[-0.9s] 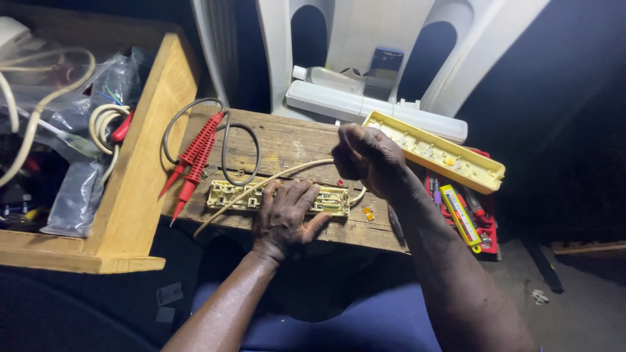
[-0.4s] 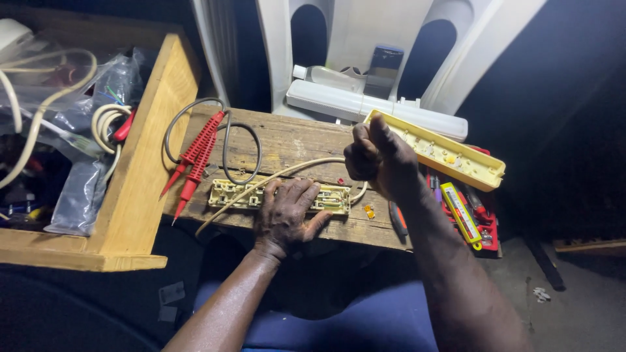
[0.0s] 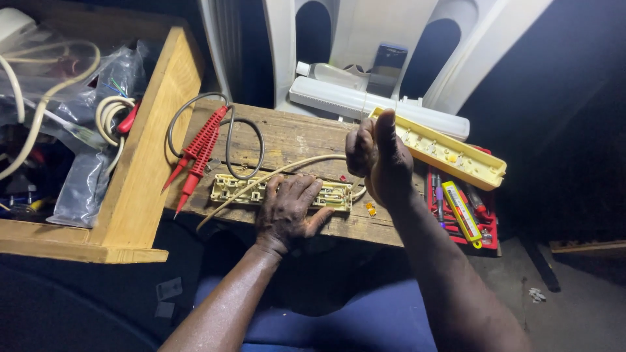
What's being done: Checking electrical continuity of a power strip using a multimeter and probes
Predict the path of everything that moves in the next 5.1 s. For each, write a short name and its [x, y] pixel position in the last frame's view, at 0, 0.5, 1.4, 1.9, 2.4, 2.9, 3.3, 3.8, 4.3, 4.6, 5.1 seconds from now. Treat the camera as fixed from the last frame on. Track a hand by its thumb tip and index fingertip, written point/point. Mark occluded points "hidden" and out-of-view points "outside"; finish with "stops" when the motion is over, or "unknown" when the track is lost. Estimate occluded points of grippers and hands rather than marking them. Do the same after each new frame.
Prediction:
clear-handled tester screwdriver: hidden [376, 149] [380, 154] [382, 157] [378, 167] [372, 179] [370, 179] [395, 189] [395, 170] [401, 185] [407, 186]
right hand: [395, 114]/[364, 150] [406, 113]/[368, 156] [374, 115]/[368, 145] [359, 162]/[384, 131] [385, 174]/[366, 122] [375, 171]/[361, 153] [370, 171]/[367, 150] [392, 197]/[392, 178] [398, 159]/[404, 151] [418, 169]/[427, 156] [428, 174]/[439, 164]

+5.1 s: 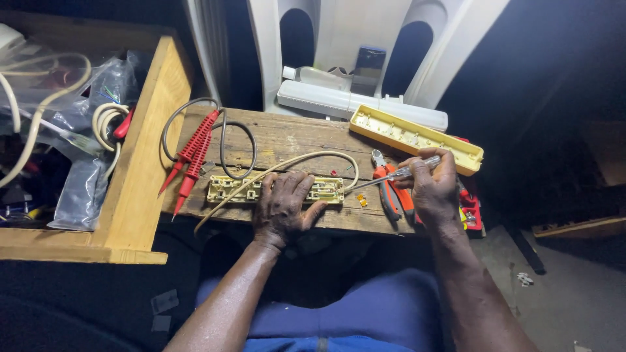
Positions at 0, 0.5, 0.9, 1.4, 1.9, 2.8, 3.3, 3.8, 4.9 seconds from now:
clear-handled tester screwdriver: [395, 175] [386, 169] [383, 171] [377, 175] [363, 179] [363, 185] [364, 183] [365, 186] [431, 196]
right hand: [414, 162]/[423, 152] [401, 154]/[407, 147] [391, 158]/[399, 150] [379, 161]/[389, 154] [356, 183]/[355, 171] [363, 168]/[357, 152] [358, 165]/[379, 166] [368, 170]/[374, 162] [343, 178]/[341, 182]

